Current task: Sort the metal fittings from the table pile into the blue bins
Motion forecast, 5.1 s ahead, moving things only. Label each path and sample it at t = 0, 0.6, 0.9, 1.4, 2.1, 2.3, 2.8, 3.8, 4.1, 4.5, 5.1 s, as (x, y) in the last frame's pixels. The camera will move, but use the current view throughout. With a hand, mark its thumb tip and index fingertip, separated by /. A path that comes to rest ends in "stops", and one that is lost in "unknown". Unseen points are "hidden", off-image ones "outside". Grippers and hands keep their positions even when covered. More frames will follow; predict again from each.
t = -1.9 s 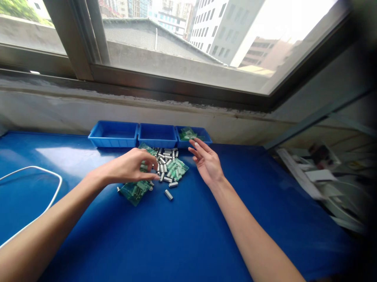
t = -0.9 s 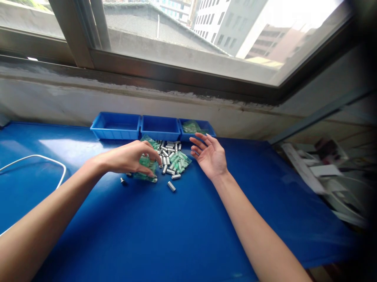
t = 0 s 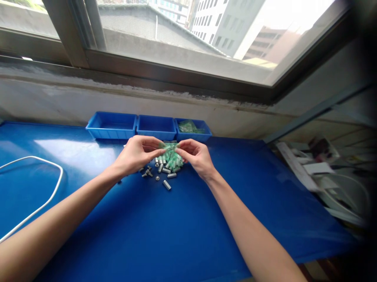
green plastic parts bag: (170, 151) (188, 126) (188, 126) (188, 126) (188, 126) (188, 126) (188, 126) hidden hidden hidden hidden
green plastic parts bag: (175, 163) (175, 163) (175, 163) (174, 160) (172, 147) (177, 142) (177, 131) (187, 126) stops
green plastic parts bag: (143, 143) (143, 143) (143, 143) (143, 143) (143, 143) (143, 143) hidden hidden (159, 139) (166, 142) (205, 128)
left hand: (172, 153)/(167, 149) (172, 165)/(176, 152) (169, 171)/(177, 161) (169, 166)/(174, 154) (171, 147)/(168, 148) (164, 147)/(164, 148) (152, 151)/(157, 143) (149, 141)/(159, 135) (155, 135)/(157, 124) (160, 138)/(161, 127) (166, 162)/(173, 154)
right hand: (176, 150)/(178, 147) (192, 133)/(196, 132) (180, 147)/(183, 143) (175, 152)/(177, 148) (176, 152)/(177, 147) (181, 144)/(184, 142) (191, 138)/(194, 130) (187, 139)/(188, 135) (184, 138)/(181, 137) (172, 146)/(173, 146) (197, 134)/(200, 137)

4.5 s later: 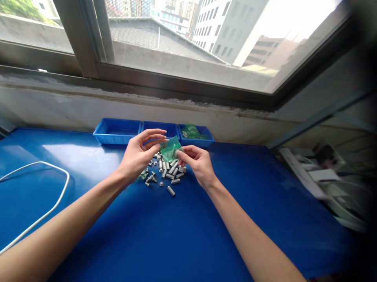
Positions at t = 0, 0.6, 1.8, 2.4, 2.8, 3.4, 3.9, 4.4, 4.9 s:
green plastic parts bag: (171, 149) (208, 135) stops
green plastic parts bag: (172, 154) (172, 154) (175, 149) (189, 134) (191, 132) (191, 132) hidden hidden hidden
green plastic parts bag: (143, 174) (143, 174) (143, 174) (143, 174) (138, 165) (164, 157) (192, 134) stops
left hand: (165, 144)/(165, 133) (170, 167)/(176, 160) (173, 152)/(167, 143) (161, 158)/(163, 155) (145, 171)/(156, 160) (166, 150)/(166, 142) (164, 151)/(166, 148) (160, 165)/(163, 153) (160, 181)/(164, 158)
right hand: (176, 152)/(177, 152) (200, 140)/(203, 142) (180, 151)/(180, 150) (191, 142)/(195, 142) (197, 141)/(201, 142) (181, 148)/(179, 149) (192, 142)/(196, 141) (198, 143)/(200, 135) (167, 188)/(165, 154)

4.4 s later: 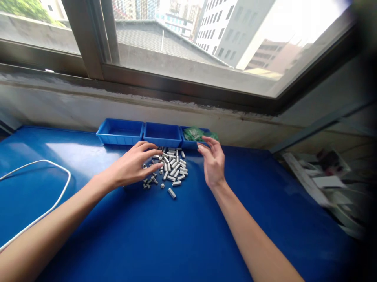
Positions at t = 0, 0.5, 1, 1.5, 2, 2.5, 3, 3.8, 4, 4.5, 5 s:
pile of metal fittings: (169, 167) (163, 167) (161, 165) (160, 166) (155, 164) stops
silver metal cylinder fitting: hidden hidden hidden hidden hidden hidden hidden hidden hidden (157, 150) (162, 134)
left hand: (161, 166)/(164, 154) (161, 183)/(166, 159) (159, 174)/(159, 153) (159, 173)/(161, 155) (153, 164)/(155, 152) (140, 155)/(145, 153) (144, 155)/(147, 154) (144, 154)/(148, 149) (151, 146)/(151, 140) (157, 154)/(155, 138) (153, 151)/(153, 141)
right hand: (200, 146)/(203, 137) (168, 190)/(166, 156) (162, 183)/(161, 155) (162, 182)/(160, 156) (158, 172)/(162, 162) (173, 155)/(173, 161) (171, 155)/(171, 162) (170, 156)/(169, 163) (170, 156)/(169, 161) (162, 155)/(161, 149) (162, 136)/(164, 133)

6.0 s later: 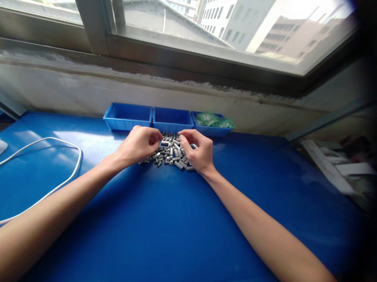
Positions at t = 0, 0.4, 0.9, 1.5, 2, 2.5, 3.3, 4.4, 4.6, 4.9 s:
small metal screw fitting: hidden (162, 133) (162, 129) (152, 119) hidden hidden hidden hidden hidden hidden
small metal screw fitting: hidden hidden hidden hidden hidden hidden (162, 129) (142, 111) (140, 113) (138, 115)
left hand: (159, 143)/(163, 141) (167, 130)/(164, 134) (171, 130)/(163, 133) (155, 116)/(152, 114) (159, 131)/(161, 130) (161, 145)/(162, 146) (168, 129)/(160, 137) (146, 109)/(143, 110) (150, 114)/(148, 110) (161, 140)/(162, 140)
right hand: (181, 137)/(179, 135) (190, 134)/(186, 135) (187, 136)/(183, 138) (184, 137)/(181, 141) (183, 137)/(181, 141) stops

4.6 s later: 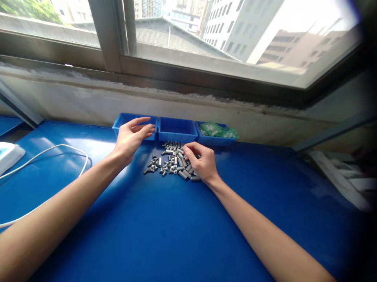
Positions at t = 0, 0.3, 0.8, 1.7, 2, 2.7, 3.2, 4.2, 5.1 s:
small metal screw fitting: hidden hidden hidden (161, 133) (145, 122) hidden hidden hidden hidden
left hand: (156, 125)/(153, 121) (166, 150)/(166, 149) (160, 152)/(163, 151) (165, 133)/(163, 132) (146, 119)/(145, 122) (152, 156)/(156, 155) (157, 148)/(158, 148) (160, 161)/(157, 151) (155, 158)/(161, 153)

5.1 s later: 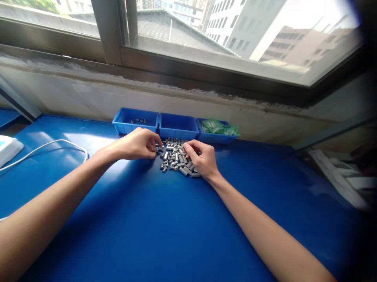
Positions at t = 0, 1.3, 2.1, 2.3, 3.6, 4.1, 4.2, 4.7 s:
silver metal cylinder fitting: hidden hidden hidden hidden (166, 138) (171, 138) (174, 142) (189, 127)
left hand: (156, 154)/(162, 149) (167, 163)/(165, 155) (166, 155)/(169, 151) (163, 154)/(169, 149) (168, 139)/(168, 134) (176, 142)/(172, 126) (178, 144)/(174, 129) (162, 143)/(164, 142)
right hand: (184, 144)/(182, 150) (184, 145)/(183, 151) (184, 146)/(182, 152) (184, 146)/(182, 151) (184, 144)/(182, 149) (180, 144)/(177, 136) (178, 142)/(175, 139) (189, 127)/(191, 126)

